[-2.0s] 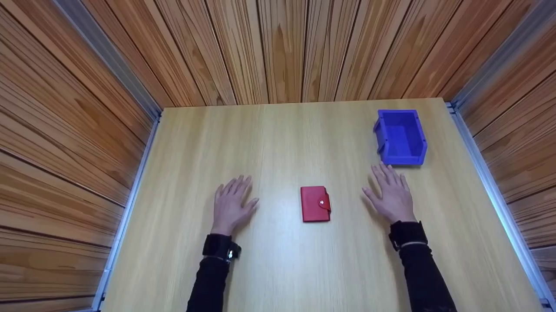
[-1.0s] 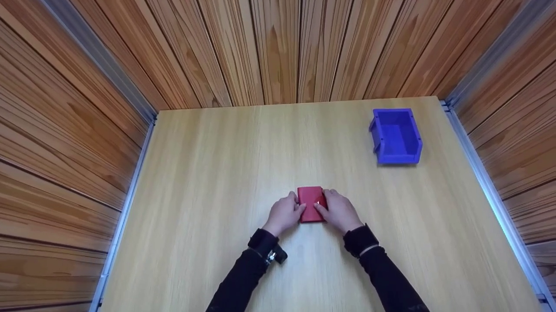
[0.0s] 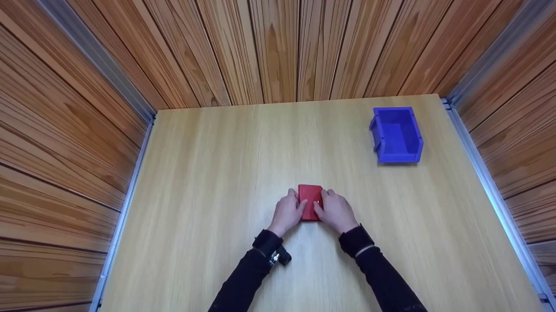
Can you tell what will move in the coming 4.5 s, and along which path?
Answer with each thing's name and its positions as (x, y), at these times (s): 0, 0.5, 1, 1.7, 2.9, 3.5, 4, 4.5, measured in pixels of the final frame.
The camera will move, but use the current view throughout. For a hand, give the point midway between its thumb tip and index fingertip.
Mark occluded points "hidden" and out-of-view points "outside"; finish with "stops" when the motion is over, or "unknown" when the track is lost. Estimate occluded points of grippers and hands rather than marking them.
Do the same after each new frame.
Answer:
left hand: (307, 201) (310, 198) (318, 196) (316, 196) (313, 197) (312, 197) (310, 199) (308, 199)
right hand: (323, 199) (325, 197) (328, 195) (327, 199) (345, 203) (348, 202) (349, 197) (346, 202)

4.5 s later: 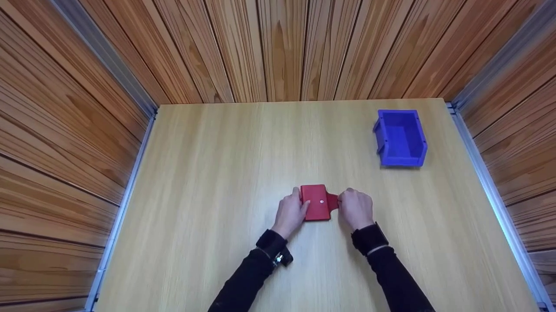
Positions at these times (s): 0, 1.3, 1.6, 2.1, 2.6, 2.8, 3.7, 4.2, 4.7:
red card holder wallet: (315, 203) (318, 193) (318, 193) (317, 202) (311, 203) (309, 203) (304, 203) stops
left hand: (309, 200) (328, 200) (326, 197) (311, 193) (298, 196) (293, 196) (281, 200) (288, 203) (297, 206)
right hand: (347, 204) (347, 206) (348, 205) (349, 206) (349, 206) (349, 206) (348, 205) (346, 205) (329, 200)

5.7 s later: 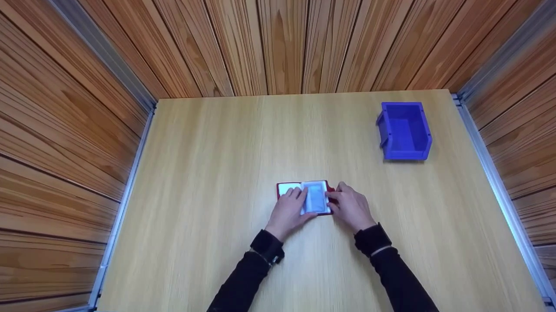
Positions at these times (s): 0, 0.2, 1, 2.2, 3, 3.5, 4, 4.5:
blue card: (315, 198) (315, 197) (305, 189) (292, 199) stops
left hand: (316, 201) (315, 200) (319, 201) (290, 199) stops
right hand: (331, 200) (330, 200) (331, 201) (331, 201) (332, 192) (316, 197) (305, 202) (304, 202)

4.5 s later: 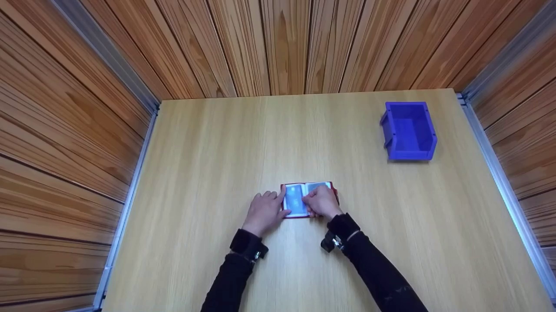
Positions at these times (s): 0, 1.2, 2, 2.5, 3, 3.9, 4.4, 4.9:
blue card: (295, 199) (301, 199) (313, 198) (320, 199) (321, 200) (338, 179) (382, 148) (417, 132)
right hand: (308, 203) (315, 203) (327, 200) (334, 202) (336, 202) (353, 182) (395, 153) (429, 136)

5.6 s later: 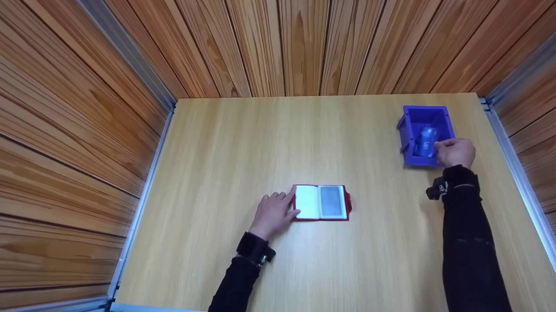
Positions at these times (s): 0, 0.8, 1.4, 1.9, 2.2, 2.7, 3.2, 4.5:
right hand: (441, 146) (438, 152) (437, 153) (437, 153) (434, 140) (388, 142) (345, 184) (337, 201)

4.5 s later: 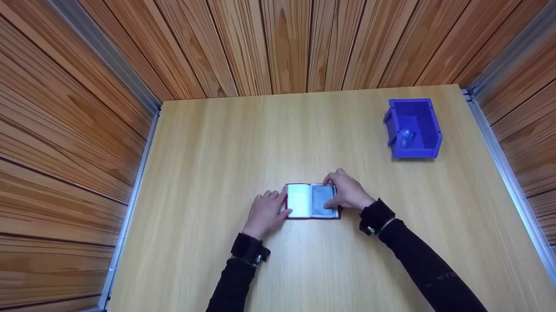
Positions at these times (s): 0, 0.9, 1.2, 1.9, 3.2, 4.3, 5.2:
dark gray card: (322, 200) (307, 198) (301, 201) (300, 200) (300, 200) (299, 200) (312, 199)
right hand: (328, 197) (313, 196) (311, 201) (310, 201) (319, 197) (312, 203) (325, 201)

